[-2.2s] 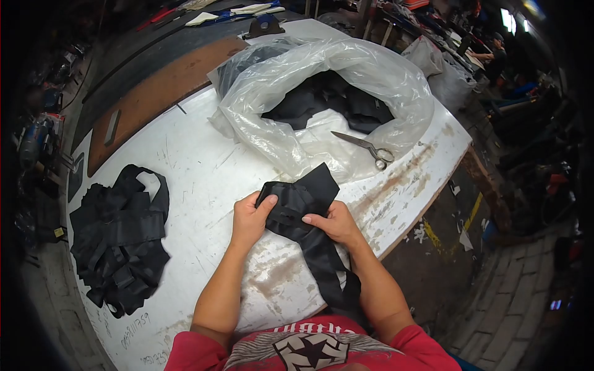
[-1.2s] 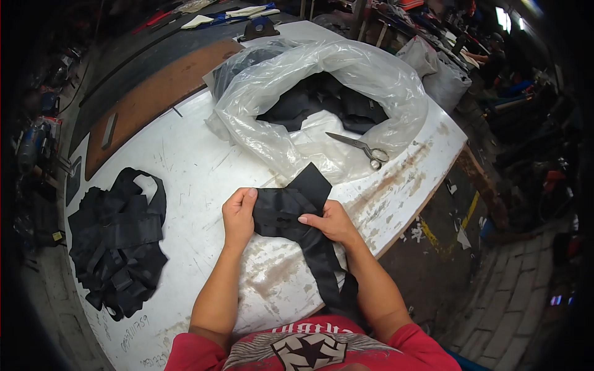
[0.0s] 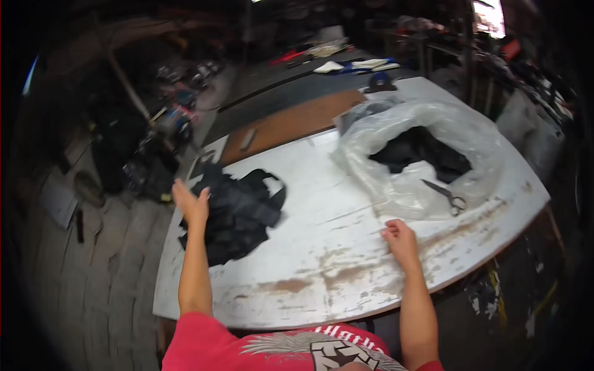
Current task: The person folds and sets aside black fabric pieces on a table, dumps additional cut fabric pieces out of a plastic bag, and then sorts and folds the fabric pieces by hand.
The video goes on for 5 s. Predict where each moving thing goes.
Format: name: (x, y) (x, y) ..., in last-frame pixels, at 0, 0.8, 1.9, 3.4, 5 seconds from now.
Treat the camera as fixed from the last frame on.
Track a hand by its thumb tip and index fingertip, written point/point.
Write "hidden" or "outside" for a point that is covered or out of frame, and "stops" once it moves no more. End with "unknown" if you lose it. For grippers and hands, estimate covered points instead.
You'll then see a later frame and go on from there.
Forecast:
black fabric piece: (243, 199) (256, 203) stops
metal scissors: (446, 194) (446, 194) (439, 250) hidden hidden
clear plastic bag: (418, 153) (418, 153) (426, 160) (397, 220) (441, 148)
heap of black fabric pieces: (418, 151) (418, 151) (418, 151) (373, 214) (434, 175)
left hand: (207, 187)/(185, 179) outside (408, 203)/(410, 187) (343, 129)/(344, 132) (335, 37)/(326, 28)
right hand: (384, 232)/(387, 225) (458, 181)/(461, 174) (432, 272)/(439, 262) (454, 177)/(456, 176) (502, 86)/(505, 88)

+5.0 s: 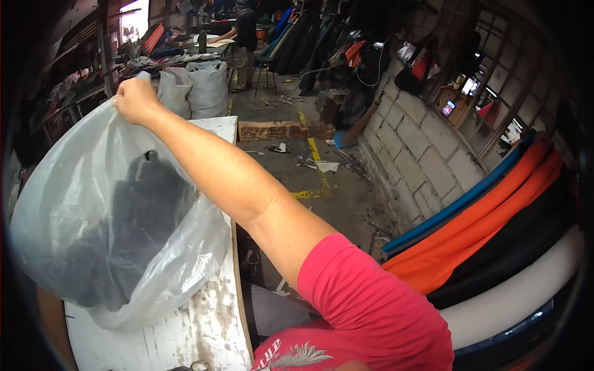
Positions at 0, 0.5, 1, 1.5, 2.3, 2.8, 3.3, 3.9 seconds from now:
metal scissors: hidden hidden (179, 367) (179, 367) (179, 367) outside (135, 352) (129, 343)
clear plastic bag: (116, 209) (121, 193) (102, 203) (103, 168) (98, 178) (69, 210) stops
right hand: (120, 100)/(126, 97) (148, 164)/(158, 126) (204, 302)/(187, 286) (132, 193)/(128, 164) (152, 197)/(153, 174) (158, 258)/(143, 240) (146, 228)/(139, 204) (166, 239)/(167, 229)

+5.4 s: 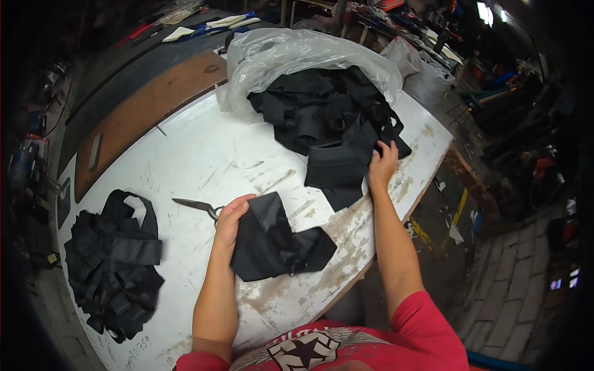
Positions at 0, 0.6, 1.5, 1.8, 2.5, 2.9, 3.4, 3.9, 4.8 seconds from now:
black fabric piece: (274, 241) (262, 232) (322, 216) (304, 221) (263, 187) (283, 188) (282, 198) (276, 193) (275, 215)
left hand: (248, 204)/(255, 196) (221, 202)/(244, 193) (274, 212)/(265, 198) (264, 215)/(261, 206) (201, 197)/(222, 192) (277, 216)/(274, 210) (241, 206)/(221, 186) (197, 201)/(212, 191) (229, 211)/(228, 209)
right hand: (375, 153)/(380, 142) (274, 201)/(271, 186) (338, 168)/(317, 165) (295, 199)/(278, 182) (261, 230)/(260, 210) (308, 190)/(298, 180) (292, 220)/(284, 209) (309, 192)/(302, 182) (298, 224)/(283, 204)

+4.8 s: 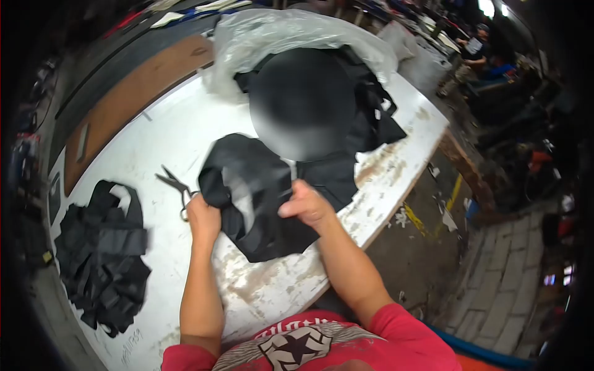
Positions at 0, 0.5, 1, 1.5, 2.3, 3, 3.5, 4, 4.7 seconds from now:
black fabric piece: (260, 199) (235, 187) (251, 188) (262, 181) (262, 192) (290, 225) (288, 218) (295, 245) (267, 213)
left hand: (213, 196)/(212, 194) (144, 189)/(153, 172) (150, 185)/(158, 177) (197, 185)/(165, 175) (266, 210)/(259, 180) (259, 215)/(246, 168) (266, 218)/(256, 182) (279, 251)/(260, 197) (226, 201)/(227, 181)
right hand: (282, 208)/(267, 187) (311, 160)/(297, 161) (324, 148)/(314, 151) (288, 161)/(287, 161) (281, 196)/(283, 185) (349, 204)/(313, 193) (291, 235)/(293, 217) (307, 270)/(303, 250) (322, 182)/(309, 182)

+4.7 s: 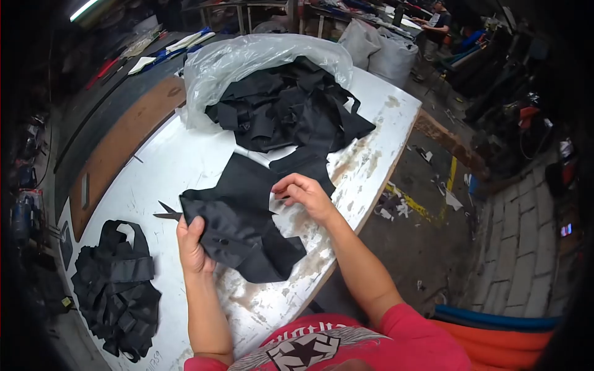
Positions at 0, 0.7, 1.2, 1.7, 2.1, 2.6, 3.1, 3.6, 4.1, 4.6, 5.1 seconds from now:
black fabric piece: (239, 221) (265, 215) (256, 212) (256, 212) (262, 215) (261, 214) (259, 218) (260, 220) (265, 219) (275, 227) (270, 223)
left hand: (202, 215)/(204, 200) (249, 226)/(237, 201) (236, 215)/(232, 206) (238, 215)/(229, 204) (242, 220)/(238, 204) (240, 216)/(233, 205) (233, 213)/(226, 207) (233, 212)/(228, 207) (236, 214)/(230, 201) (240, 223)/(237, 198) (238, 212)/(232, 204)
right hand: (287, 186)/(278, 189) (272, 200)/(275, 200) (276, 196)/(282, 185) (273, 204)/(271, 196) (273, 208)/(267, 192) (274, 206)/(268, 190) (271, 209)/(265, 194) (269, 205)/(266, 196) (277, 201)/(272, 194) (283, 198)/(284, 196) (278, 198)/(274, 195)

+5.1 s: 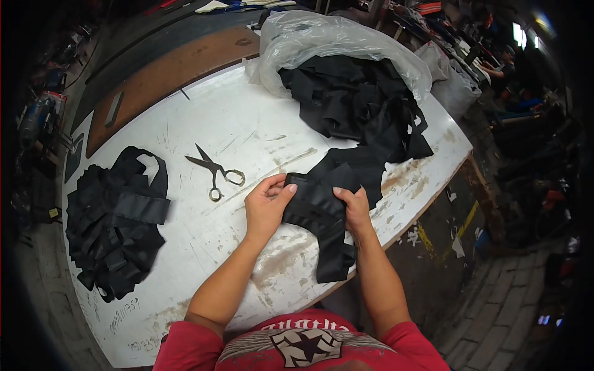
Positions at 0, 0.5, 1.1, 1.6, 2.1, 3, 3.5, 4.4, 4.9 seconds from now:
black fabric piece: (320, 210) (317, 212) (311, 211) (305, 206) (306, 206) (312, 203) (307, 194) (317, 188) (323, 200)
left hand: (292, 187)/(286, 176) (291, 186)/(286, 178) (283, 183)/(281, 178) (273, 178)/(271, 175) (273, 178)/(271, 175) (297, 196)/(282, 165) (288, 188)/(275, 163) (292, 189)/(284, 173) (290, 188)/(287, 183)
right hand: (337, 188)/(333, 184) (333, 189)/(329, 183) (329, 190)/(326, 179) (323, 199)/(321, 183) (323, 196)/(323, 182) (326, 188)/(332, 182) (350, 176)/(333, 178) (321, 191)/(325, 190) (324, 198)/(333, 202)

